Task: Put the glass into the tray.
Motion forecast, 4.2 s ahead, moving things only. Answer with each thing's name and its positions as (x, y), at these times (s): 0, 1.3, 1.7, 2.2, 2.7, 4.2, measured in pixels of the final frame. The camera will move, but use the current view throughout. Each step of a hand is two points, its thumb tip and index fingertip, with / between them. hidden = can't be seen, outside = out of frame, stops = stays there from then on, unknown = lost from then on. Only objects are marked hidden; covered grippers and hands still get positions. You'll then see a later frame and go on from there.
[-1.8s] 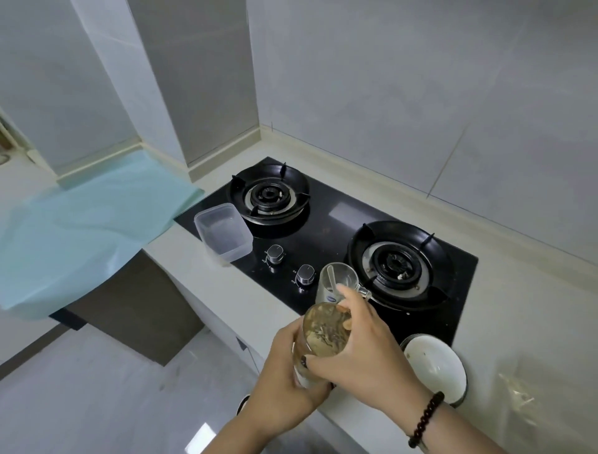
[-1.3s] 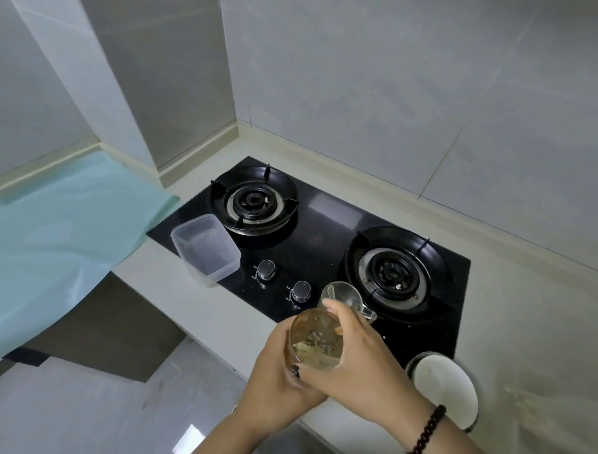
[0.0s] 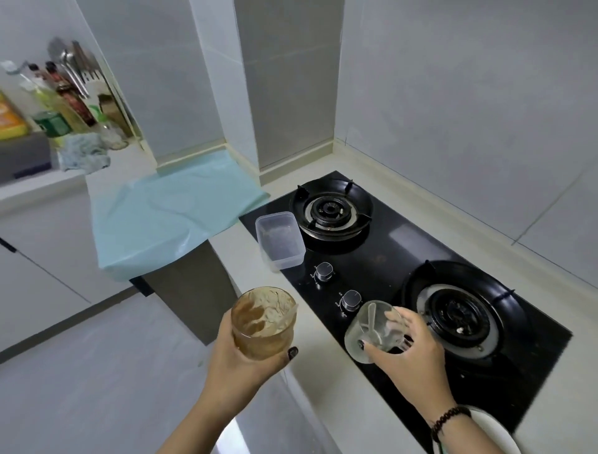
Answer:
amber glass: (263, 323) outside outside outside outside outside
clear glass mug: (375, 330) outside outside outside outside outside
left hand: (298, 359)/(261, 305) outside outside outside outside outside
right hand: (361, 350)/(381, 315) outside outside outside outside outside

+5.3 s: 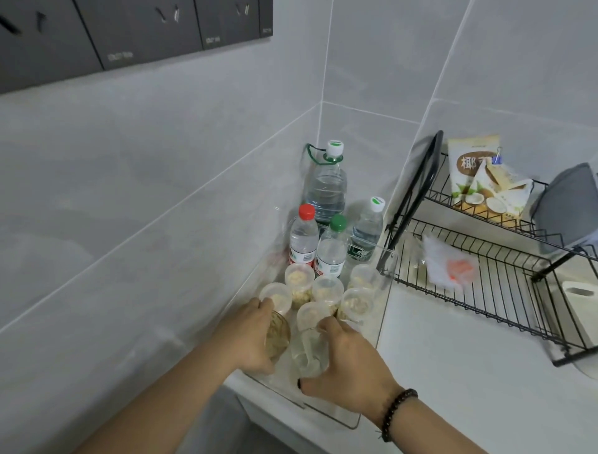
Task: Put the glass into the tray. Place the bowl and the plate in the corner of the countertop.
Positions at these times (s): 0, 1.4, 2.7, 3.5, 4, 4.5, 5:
clear glass mug: (311, 351) (303, 360) hidden hidden hidden hidden hidden
left hand: (277, 364)/(269, 320) (269, 339)/(273, 309) unknown
right hand: (301, 377)/(313, 328) (296, 362)/(315, 318) unknown

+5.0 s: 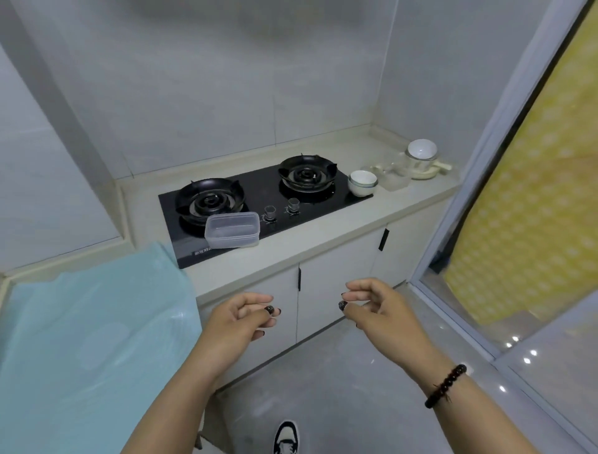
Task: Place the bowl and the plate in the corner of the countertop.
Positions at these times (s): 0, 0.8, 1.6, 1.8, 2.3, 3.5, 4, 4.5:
stack of bowls with red-rimmed top bowl: (421, 153) (421, 153) (421, 153) (421, 153) (421, 153) (423, 149) (423, 145) (403, 126)
left hand: (268, 310)/(274, 300) (318, 194)/(323, 191) (399, 174)/(402, 170) (389, 165)/(392, 161) (377, 151)/(378, 149) (419, 141)/(410, 151) (414, 134)/(411, 146) (390, 120)/(391, 128)
right hand: (342, 302)/(343, 286) (353, 186)/(356, 180) (425, 165)/(425, 160) (411, 160)/(411, 156) (399, 157)/(399, 159) (428, 140)/(429, 145) (426, 135)/(427, 147) (401, 115)/(400, 126)

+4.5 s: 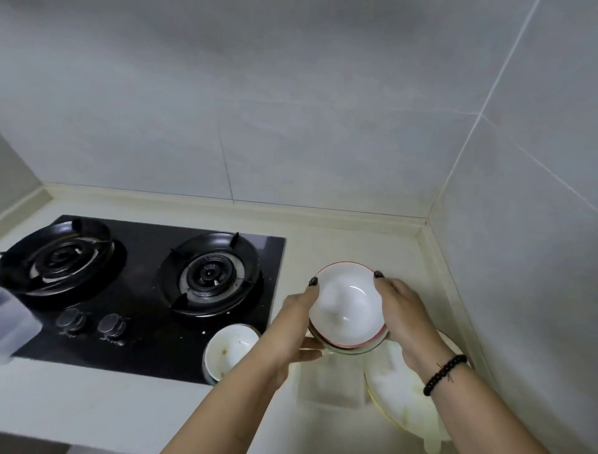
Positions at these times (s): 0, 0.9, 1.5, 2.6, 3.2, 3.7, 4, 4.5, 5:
stack of bowls with red-rimmed top bowl: (348, 307) (131, 332) (146, 337) (160, 347) stops
stack of small green-rimmed bowls: (231, 352) (231, 352) (231, 352) (231, 355) (204, 315) (117, 317) (113, 327) (121, 329) (130, 323)
left hand: (314, 282)/(321, 297) (86, 307)/(105, 311) (105, 313)/(119, 317) (209, 341)/(209, 344) (173, 304)/(180, 311) (95, 301)/(109, 305) (91, 308)/(117, 314) (111, 317)/(121, 307) (128, 312)/(124, 295)
right hand: (377, 272)/(372, 291) (154, 304)/(153, 310) (168, 311)/(164, 316) (237, 330)/(240, 331) (221, 286)/(215, 295) (131, 291)/(147, 305) (131, 302)/(129, 318) (141, 302)/(153, 308) (160, 311)/(180, 300)

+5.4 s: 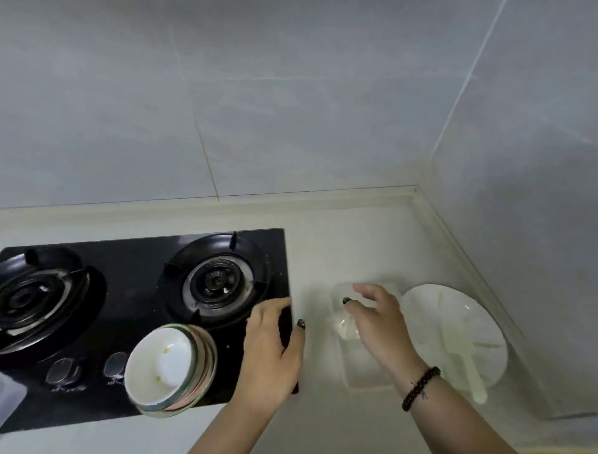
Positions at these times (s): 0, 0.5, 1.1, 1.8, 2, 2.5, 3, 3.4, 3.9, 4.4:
white plates with green leaf marks: (452, 337) (452, 337) (444, 337) (447, 338) (447, 330) (466, 261) (395, 238) (279, 290) outside hidden
pale green plastic cake server: (462, 351) (462, 351) (468, 332) (467, 345) (467, 336) (485, 263) (408, 229) (293, 264) outside hidden
left hand: (302, 321)/(300, 299) (442, 329)/(442, 311) (430, 286)/(407, 285) (438, 283)/(420, 291) (437, 277)/(421, 289) (441, 209)/(425, 228) (355, 170)/(332, 220) (184, 267)/(212, 273) outside unknown
right hand: (349, 299)/(352, 285) (462, 348)/(469, 332) (477, 353)/(476, 330) (470, 368)/(492, 365) (476, 364)/(493, 358) (500, 295)/(512, 273) (435, 254)/(428, 243) (331, 282)/(322, 278) outside unknown

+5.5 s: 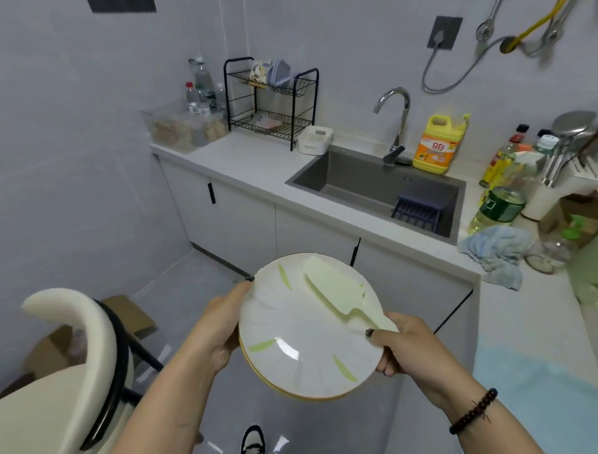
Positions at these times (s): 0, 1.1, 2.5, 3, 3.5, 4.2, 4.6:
white plates with green leaf marks: (311, 326) (241, 160) (233, 139) (235, 137) (230, 130) stops
pale green plastic cake server: (344, 295) (257, 142) (248, 133) (250, 133) (246, 130) (259, 136) (253, 144)
left hand: (261, 287)/(267, 299) (215, 149)/(213, 157) (221, 137)/(217, 134) (228, 133)/(225, 134) (234, 136)/(229, 125) (232, 137)/(234, 127) (229, 139)/(231, 127)
right hand: (371, 338)/(357, 336) (267, 155)/(262, 155) (249, 142)/(247, 144) (251, 141)/(248, 138) (245, 137)/(242, 135) (251, 144)/(249, 148) (241, 146)/(250, 154)

